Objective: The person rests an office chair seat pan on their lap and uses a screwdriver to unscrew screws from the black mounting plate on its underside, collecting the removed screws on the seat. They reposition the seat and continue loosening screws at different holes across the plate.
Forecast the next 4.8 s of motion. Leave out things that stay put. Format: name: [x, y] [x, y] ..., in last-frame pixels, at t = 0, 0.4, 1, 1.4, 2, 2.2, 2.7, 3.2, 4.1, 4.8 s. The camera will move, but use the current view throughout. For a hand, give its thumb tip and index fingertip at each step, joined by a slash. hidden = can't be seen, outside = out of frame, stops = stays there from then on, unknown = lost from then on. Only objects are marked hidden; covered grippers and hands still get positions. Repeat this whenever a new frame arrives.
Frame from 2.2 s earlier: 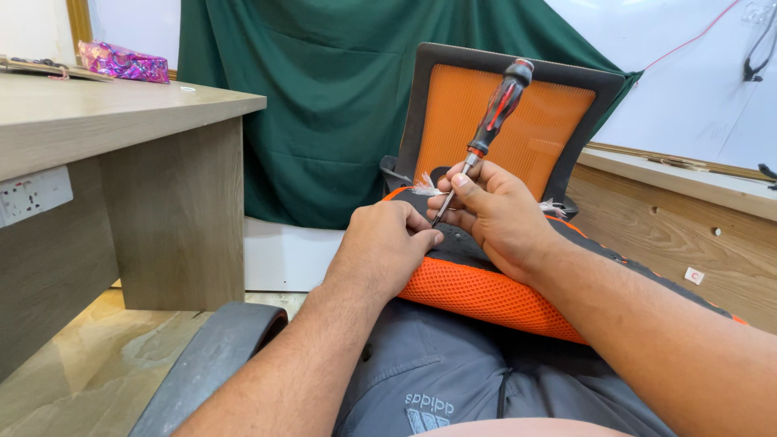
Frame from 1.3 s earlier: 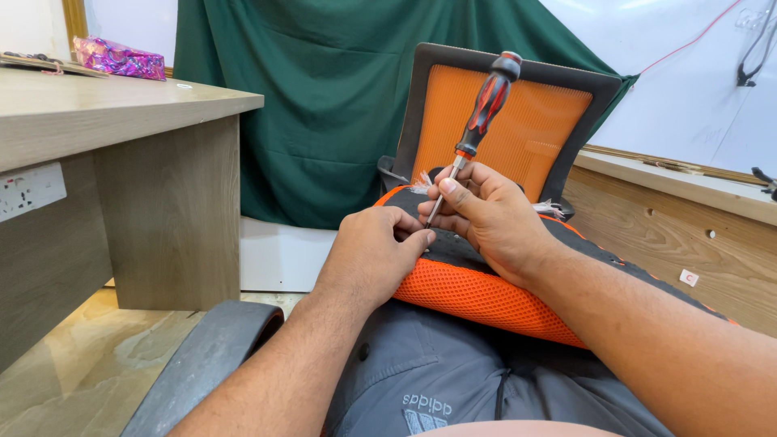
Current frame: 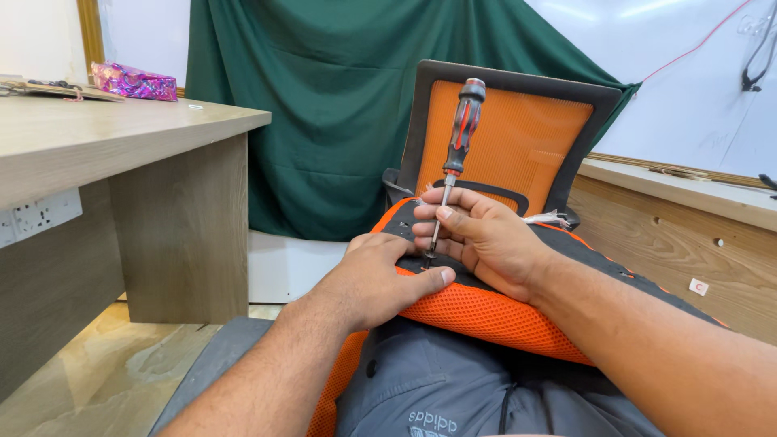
left hand: [447, 280]/[413, 251] [446, 280]/[414, 251] [451, 288]/[415, 260] [451, 288]/[419, 257] [451, 288]/[417, 257] [450, 289]/[419, 254] [449, 290]/[419, 257] [447, 286]/[417, 259] [428, 269]/[418, 259] [417, 259]/[416, 265]

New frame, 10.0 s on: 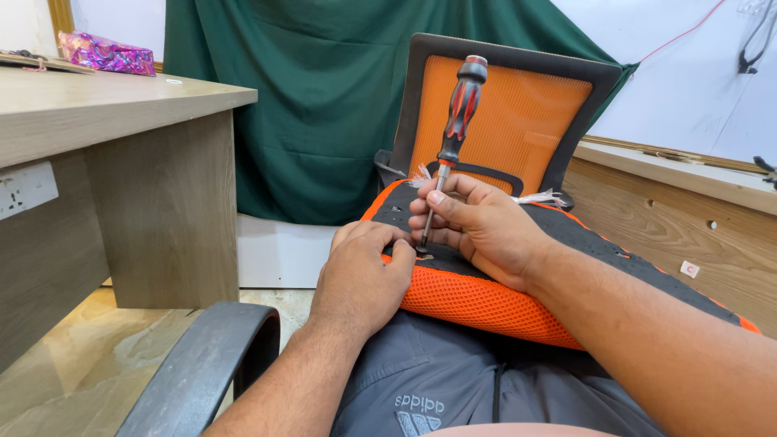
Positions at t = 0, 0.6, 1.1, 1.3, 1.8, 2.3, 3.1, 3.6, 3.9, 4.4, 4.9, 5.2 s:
left hand: [401, 245]/[404, 244] [405, 247]/[404, 242] [421, 247]/[408, 254] [415, 245]/[406, 252] [411, 244]/[403, 248] stops

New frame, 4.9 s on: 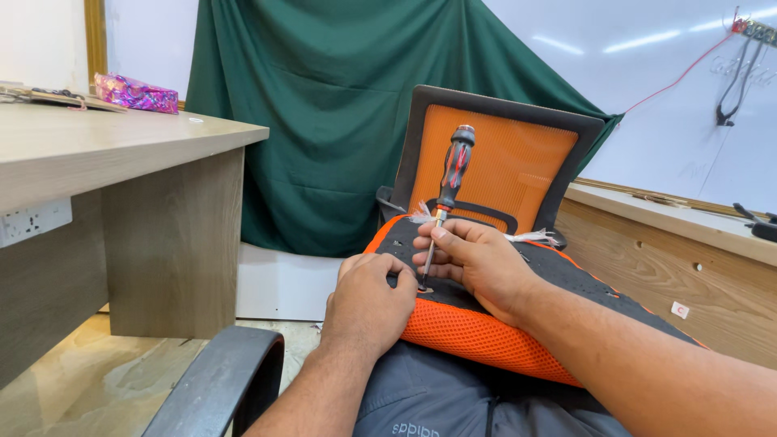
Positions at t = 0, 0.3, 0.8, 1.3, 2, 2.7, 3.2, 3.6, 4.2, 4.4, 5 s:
right hand: [436, 226]/[422, 233] [431, 229]/[431, 237] [434, 230]/[420, 228] [438, 233]/[417, 234] [431, 238]/[427, 239] [430, 237]/[416, 240] [427, 236]/[423, 240] [428, 235]/[421, 241] [427, 237]/[429, 243] [426, 235]/[428, 243] [445, 196]/[425, 205]

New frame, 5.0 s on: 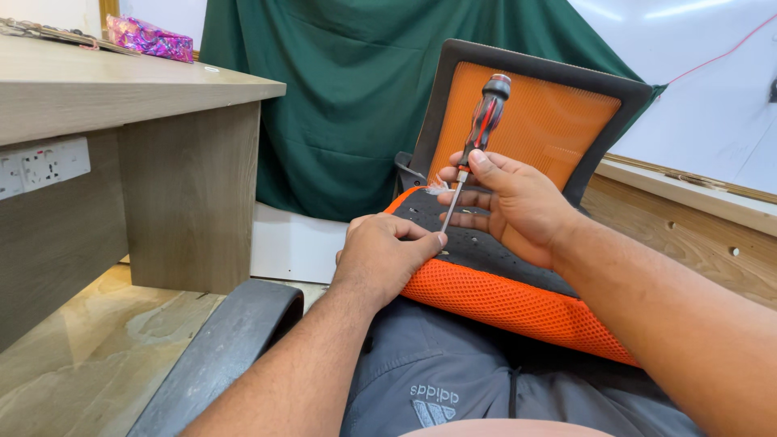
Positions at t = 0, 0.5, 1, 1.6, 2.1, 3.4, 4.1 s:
red and black screwdriver: [470, 155] [468, 149] [441, 150] [462, 155] [469, 153] [475, 151] [485, 153]
left hand: [444, 241]/[433, 247] [425, 240]/[431, 244] [426, 243]/[427, 246] [433, 245]/[432, 247] [457, 248]/[438, 249] [460, 249]/[436, 248] [454, 246]/[440, 248]
right hand: [477, 153]/[454, 163] [474, 146]/[449, 153] [450, 186]/[429, 177] [455, 195]/[443, 193] [452, 196]/[453, 197] [453, 189]/[444, 194] [468, 158]/[466, 170]

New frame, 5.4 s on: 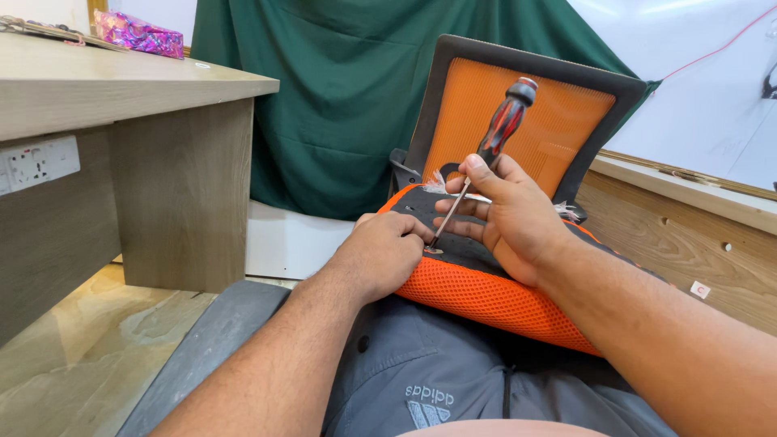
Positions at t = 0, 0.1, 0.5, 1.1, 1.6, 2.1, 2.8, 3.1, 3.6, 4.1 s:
red and black screwdriver: [483, 159] [486, 161] [529, 169] [652, 216] [717, 205] [745, 220] [668, 210] [652, 195] [664, 170] [624, 178]
orange chair seat pan with black underside: [526, 272] [526, 270] [520, 271] [534, 252] stops
left hand: [413, 240]/[429, 240] [411, 240]/[430, 241] [418, 238]/[429, 243] [541, 267]/[522, 252] [672, 305]/[650, 291] [677, 315]/[692, 319] [612, 281]/[606, 277] [582, 275]/[575, 265] [567, 248]/[555, 231] [538, 246]/[523, 223]
right hand: [475, 158]/[465, 168] [471, 160]/[471, 173] [530, 157]/[517, 172] [660, 198]/[636, 215] [717, 200]/[691, 206] [740, 216]/[717, 222] [665, 198]/[647, 207] [646, 189]/[633, 195] [667, 155]/[645, 167] [624, 163]/[604, 174]

